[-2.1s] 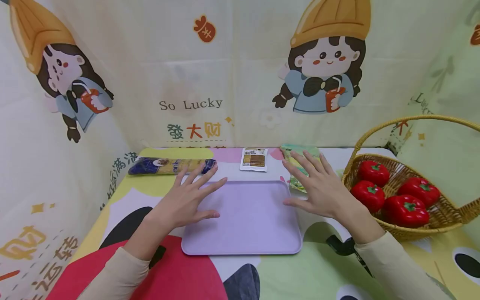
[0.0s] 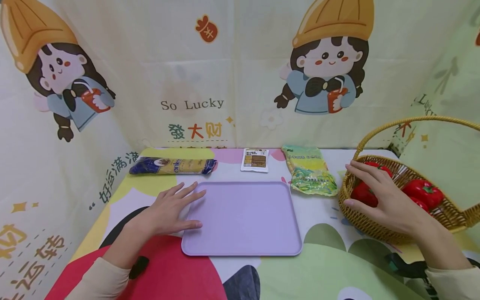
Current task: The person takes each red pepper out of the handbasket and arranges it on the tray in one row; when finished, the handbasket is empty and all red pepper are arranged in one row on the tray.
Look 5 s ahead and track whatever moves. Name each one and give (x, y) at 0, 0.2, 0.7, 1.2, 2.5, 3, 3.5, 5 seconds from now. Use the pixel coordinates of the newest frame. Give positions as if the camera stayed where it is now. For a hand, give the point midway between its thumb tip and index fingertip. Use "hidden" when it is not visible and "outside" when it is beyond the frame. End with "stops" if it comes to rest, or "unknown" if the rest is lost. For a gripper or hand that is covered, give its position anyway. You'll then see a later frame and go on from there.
red bell pepper: (364, 195) (364, 195) (364, 195) (364, 195) (364, 195) (365, 196) (368, 196) (317, 184)
left hand: (202, 210) (201, 210) (198, 212) (196, 218) (189, 229) (190, 230) (190, 226) (190, 223)
right hand: (349, 187) (354, 187) (367, 184) (371, 182) (374, 196) (371, 196) (374, 190) (338, 179)

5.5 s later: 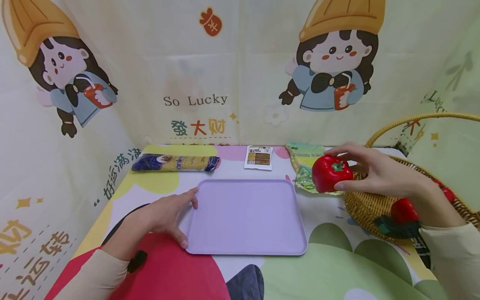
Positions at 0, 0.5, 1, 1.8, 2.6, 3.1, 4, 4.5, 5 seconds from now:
red bell pepper: (332, 173) (319, 172) (296, 177) (272, 182) (256, 187) (247, 185) (234, 186) (227, 186) (223, 187)
left hand: (192, 228) (191, 227) (193, 222) (193, 223) (192, 224) (193, 218) stops
right hand: (334, 171) (319, 170) (297, 175) (271, 181) (255, 187) (246, 185) (231, 183) (223, 183) (219, 187)

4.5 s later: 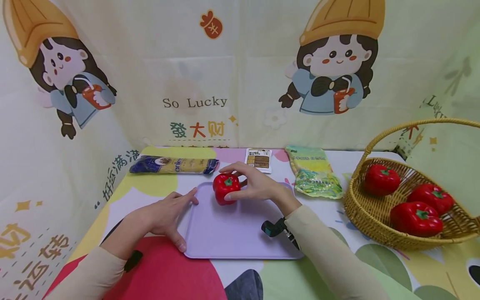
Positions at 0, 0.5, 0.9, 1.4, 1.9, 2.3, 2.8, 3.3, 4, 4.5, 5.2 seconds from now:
red bell pepper: (227, 188) (222, 189) (219, 187) stops
right hand: (222, 186) (218, 190) (216, 188) (214, 188) (220, 185) (227, 182) (234, 186) (247, 189) (282, 179) (298, 180) (321, 181)

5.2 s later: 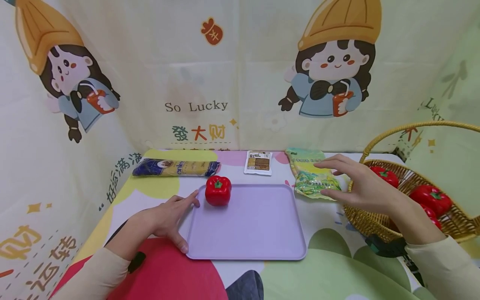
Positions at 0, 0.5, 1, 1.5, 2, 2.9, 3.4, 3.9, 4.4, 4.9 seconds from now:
red bell pepper: (431, 217) (431, 217) (431, 217) (431, 217) (431, 217) (431, 217) (431, 217) (431, 217) (408, 219) (408, 219)
right hand: (320, 183) (343, 187) (359, 193) (376, 190) (390, 197) (401, 206) (407, 214) (407, 219) stops

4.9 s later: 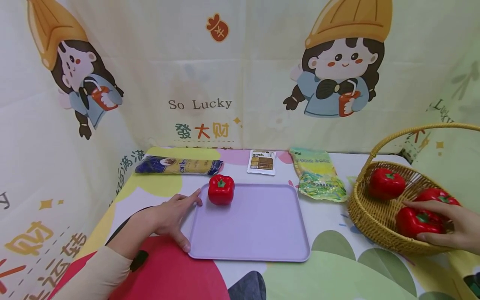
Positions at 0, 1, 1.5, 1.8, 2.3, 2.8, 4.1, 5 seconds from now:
red bell pepper: (420, 223) (424, 217) (412, 207) (396, 200) (374, 193) (354, 189) (314, 181) (286, 184)
right hand: (414, 223) (413, 210) (400, 204) (388, 199) (368, 191) (350, 187) (310, 181) (284, 184)

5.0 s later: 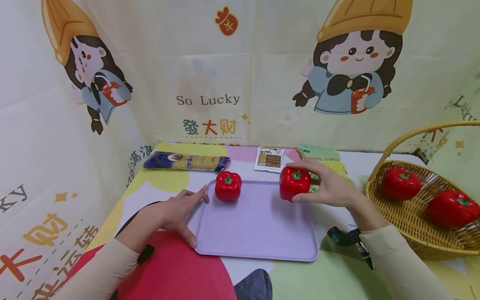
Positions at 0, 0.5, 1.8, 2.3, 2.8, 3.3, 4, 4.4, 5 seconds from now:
red bell pepper: (295, 183) (283, 184) (259, 185) (257, 187) stops
right hand: (292, 183) (280, 184) (254, 189) (251, 189) (248, 186) (249, 185) (255, 182) (262, 180) (276, 184)

